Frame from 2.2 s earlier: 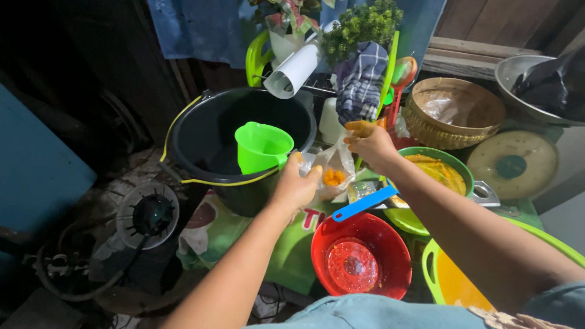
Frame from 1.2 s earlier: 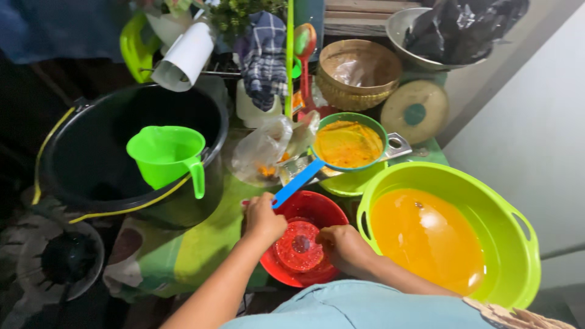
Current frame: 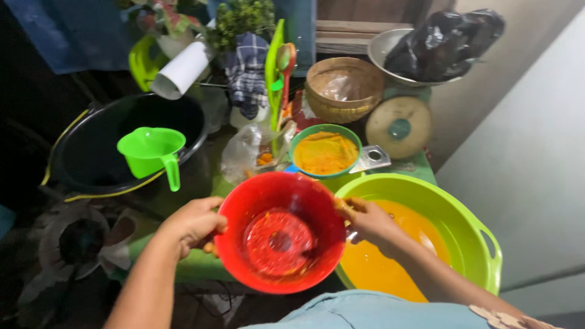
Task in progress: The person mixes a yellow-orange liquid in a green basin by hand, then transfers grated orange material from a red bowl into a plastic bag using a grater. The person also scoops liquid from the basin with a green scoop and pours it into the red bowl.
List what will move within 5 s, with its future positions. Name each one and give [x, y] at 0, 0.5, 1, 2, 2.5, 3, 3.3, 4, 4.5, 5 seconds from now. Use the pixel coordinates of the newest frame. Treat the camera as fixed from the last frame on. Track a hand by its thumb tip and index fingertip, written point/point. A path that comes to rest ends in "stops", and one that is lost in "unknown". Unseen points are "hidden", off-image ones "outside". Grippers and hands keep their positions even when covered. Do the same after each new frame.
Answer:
red plastic bowl: [280, 234] [364, 203] [302, 212] [318, 218] [278, 251] [279, 259] [283, 249] [286, 240] [274, 237] [276, 237]
left hand: [223, 226]/[233, 213] [333, 208]/[337, 213] [270, 213]/[276, 213] [283, 224]/[290, 223] [236, 240]/[242, 237] [230, 192]/[228, 189] [226, 185]/[227, 184] [214, 174]/[216, 180] [233, 207]/[241, 197] [223, 230]/[230, 222]
right hand: [336, 203]/[336, 207] [410, 207]/[399, 216] [418, 206]/[409, 212] [362, 221]/[373, 248] [320, 252]/[324, 272] [311, 261]/[306, 272] [313, 254]/[307, 270] [317, 238]/[309, 263] [292, 264]/[283, 257] [271, 198]/[269, 198]

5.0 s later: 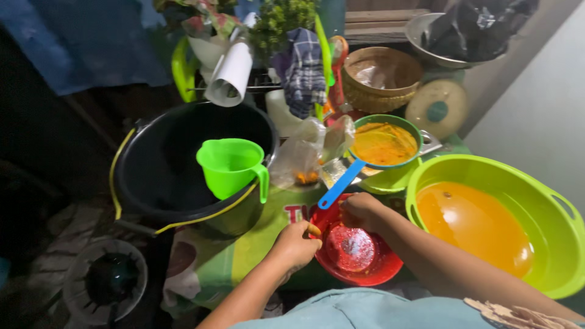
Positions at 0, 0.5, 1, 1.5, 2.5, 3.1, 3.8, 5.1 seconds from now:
red plastic bowl: [355, 242] [366, 243] [363, 244] [366, 253] stops
green plastic scoop: [230, 166] [230, 166] [237, 164] [236, 154] [437, 164] [508, 200] [509, 214] [458, 213]
green strainer with blue handle: [384, 142] [384, 142] [384, 142] [384, 142] [384, 142] [392, 144] [401, 150] [371, 226]
left hand: [319, 244]/[318, 235] [323, 245]/[322, 236] [268, 179]/[271, 157] [230, 181]/[236, 170] [403, 191]/[411, 174] [359, 197]/[340, 175] [350, 187]/[346, 180] [328, 288]/[308, 284]
right hand: [336, 202]/[332, 203] [357, 203]/[353, 202] [362, 229]/[360, 224] [327, 205]/[324, 206] [455, 192]/[444, 198] [517, 222]/[523, 230] [506, 229]/[519, 225] [491, 225]/[480, 232]

